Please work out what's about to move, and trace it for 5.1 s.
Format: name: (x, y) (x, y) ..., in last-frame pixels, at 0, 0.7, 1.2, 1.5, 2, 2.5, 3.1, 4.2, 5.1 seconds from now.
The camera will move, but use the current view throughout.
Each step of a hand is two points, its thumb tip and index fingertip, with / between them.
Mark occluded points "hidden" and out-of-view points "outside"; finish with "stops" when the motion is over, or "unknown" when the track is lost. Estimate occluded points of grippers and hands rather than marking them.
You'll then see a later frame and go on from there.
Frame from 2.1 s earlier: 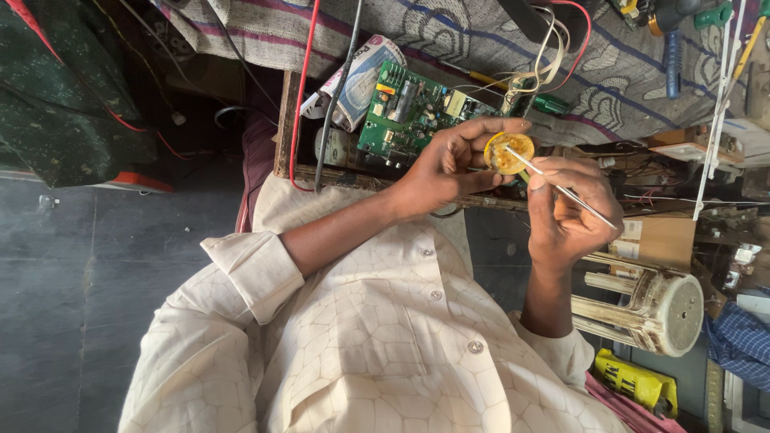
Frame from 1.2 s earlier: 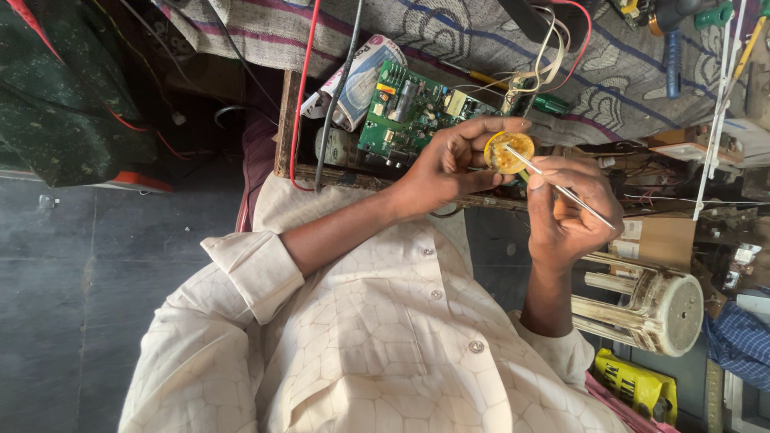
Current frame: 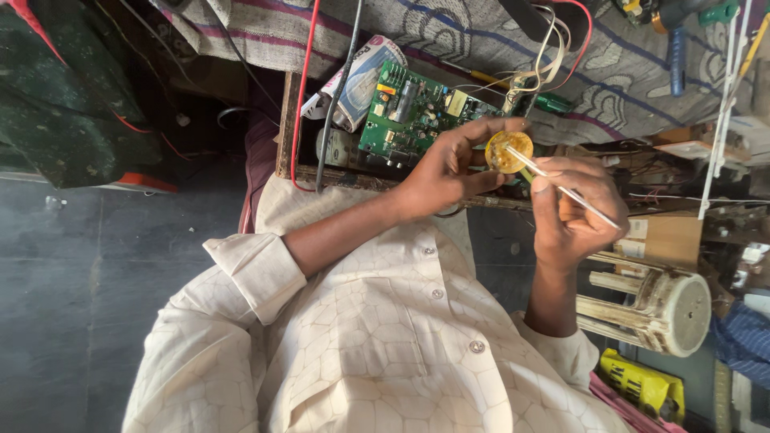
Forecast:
round yellow flux tin: (509, 150) (482, 159) hidden hidden hidden hidden hidden hidden hidden
metal tweezers: (564, 188) (599, 186) (583, 198) (570, 197) (581, 196) (590, 188) (582, 189) (584, 188) (606, 199)
left hand: (503, 180)/(521, 124) (481, 182)/(506, 131) (503, 178)/(511, 136) (500, 167)/(504, 133) (492, 155)/(484, 149) (485, 147)/(484, 145) (492, 155)/(482, 150) (484, 148)/(480, 151) (529, 184)/(510, 163)
right hand: (542, 177)/(557, 175) (581, 179)/(594, 179) (560, 194)/(575, 192) (548, 195)/(563, 190) (558, 192)/(571, 192) (570, 184)/(589, 184) (560, 183)/(576, 181) (565, 183)/(579, 180) (599, 193)/(597, 185)

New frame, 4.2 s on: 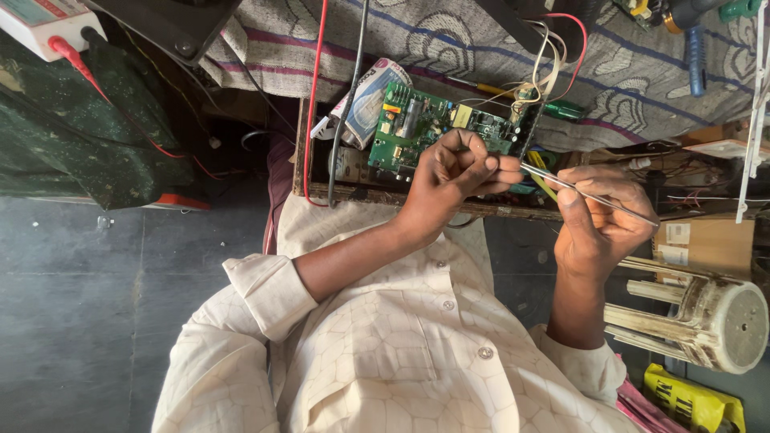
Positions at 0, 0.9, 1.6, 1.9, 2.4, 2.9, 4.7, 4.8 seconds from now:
metal tweezers: (588, 195) (618, 205) (610, 187) (606, 185) (600, 188) (603, 189) hidden hidden
left hand: (486, 158)/(482, 161) (533, 192)/(512, 172) (748, 114)/(732, 109) outside outside (734, 23)/(743, 15) outside outside
right hand: (569, 190)/(583, 187) (609, 199)/(608, 190) (607, 181)/(604, 171) (600, 178)/(600, 167) (593, 180)/(595, 169) (597, 183)/(600, 174) unknown

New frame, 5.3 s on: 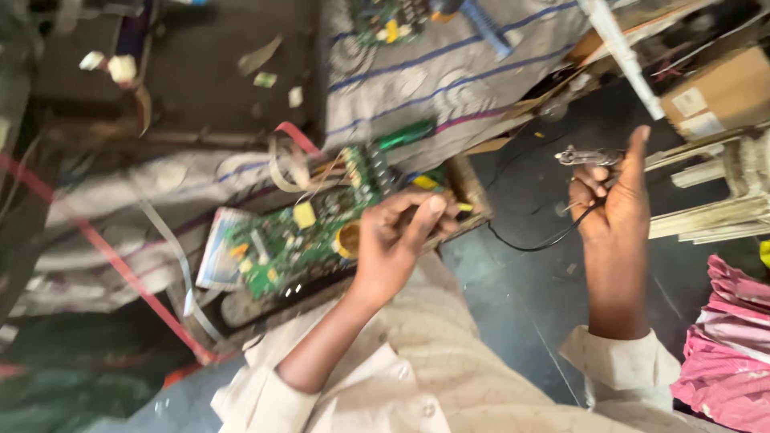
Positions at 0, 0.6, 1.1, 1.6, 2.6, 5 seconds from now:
metal tweezers: hidden (531, 191) (541, 192) (545, 187) (561, 184) hidden
soldering iron: (605, 158) (502, 182) (514, 180) (512, 174) (512, 168) hidden
left hand: (435, 204)/(449, 207) (430, 208)/(416, 193) (414, 198)/(424, 199) (395, 192)/(417, 204) (391, 196)/(414, 195) (232, 265)/(217, 259)
right hand: (649, 134)/(615, 164) (534, 148)/(518, 177) (544, 148)/(524, 174) (553, 146)/(532, 172) (579, 147)/(551, 154) unknown

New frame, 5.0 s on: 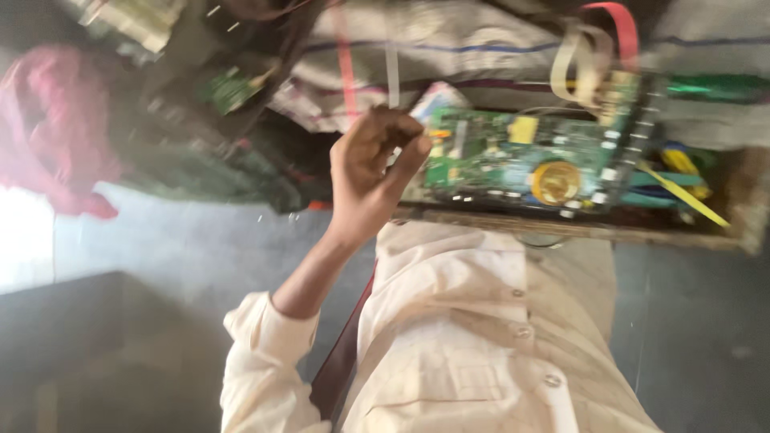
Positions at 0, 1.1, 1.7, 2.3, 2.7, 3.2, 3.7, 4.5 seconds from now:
large green circuit board: (520, 156) (520, 156) (520, 156) (526, 150) (591, 155) (589, 166) (563, 160) (550, 156)
PowerCell bulb carton: (438, 103) (438, 103) (438, 103) (438, 103) (438, 103) (436, 120) (439, 92) (426, 105)
left hand: (428, 147)/(418, 134) (365, 195)/(364, 170) (382, 170)/(387, 162) (443, 173)/(441, 147) (491, 189)/(492, 167) (427, 159)/(426, 108) (412, 129)/(414, 111) (488, 190)/(487, 170)

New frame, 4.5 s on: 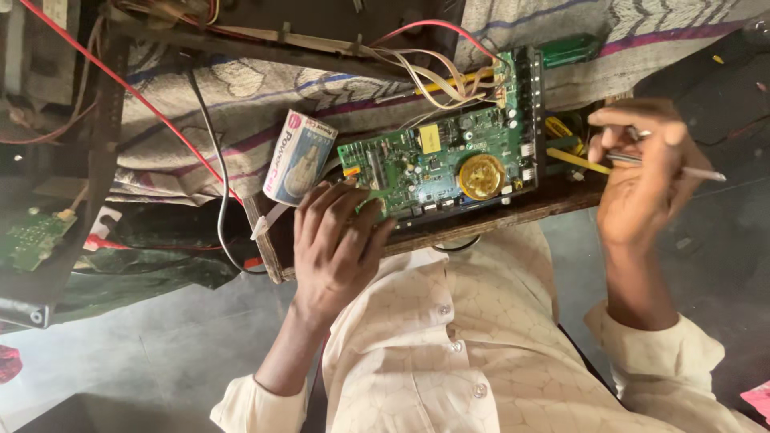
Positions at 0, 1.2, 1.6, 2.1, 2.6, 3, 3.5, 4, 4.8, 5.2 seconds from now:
round yellow flux tin: (480, 177) (480, 177) (480, 177) (450, 168) (450, 193) (441, 204) (434, 204) (432, 200) stops
metal tweezers: (668, 167) (602, 135) (565, 92) (560, 103) (609, 115) (552, 180) (544, 188) (540, 188) (535, 186) (529, 186)
large green circuit board: (436, 165) (435, 163) (407, 137) stops
left hand: (389, 217)/(377, 203) (404, 221)/(346, 150) (386, 194)/(307, 131) (480, 195)/(436, 140) (477, 201)/(419, 148) (468, 219)/(407, 139) (457, 215)/(403, 135) stops
right hand: (674, 128)/(607, 134) (545, 147)/(573, 92) (516, 112)/(539, 61) (514, 117)/(532, 65) (573, 120)/(591, 72) (504, 197)/(534, 152) (499, 203)/(527, 154) (494, 203)/(521, 150) (490, 200)/(519, 148) (489, 202)/(517, 144)

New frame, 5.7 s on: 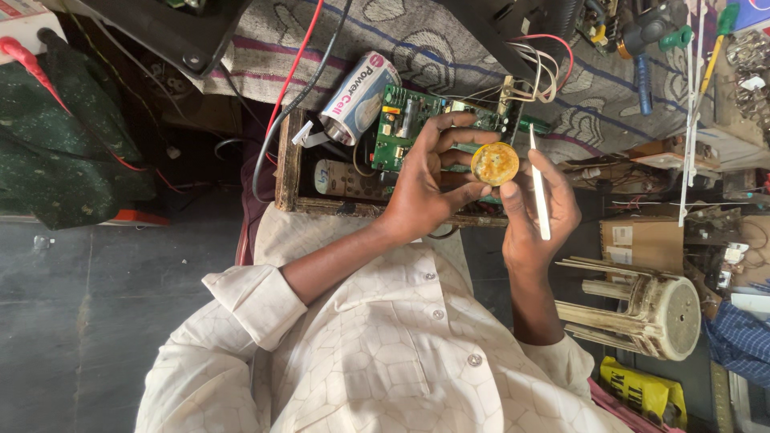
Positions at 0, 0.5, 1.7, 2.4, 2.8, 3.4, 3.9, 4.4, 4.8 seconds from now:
metal tweezers: (538, 182) (537, 181) (537, 222) (525, 219) (528, 218) (530, 219) (528, 218) (530, 218) (537, 210)
right hand: (508, 186)/(534, 155) (508, 187)/(532, 155) (508, 193)/(518, 181) (496, 191)/(507, 180) (498, 190)/(509, 178) (496, 194)/(506, 182) (496, 192)/(505, 180) (497, 192)/(507, 179) (501, 194)/(514, 176)

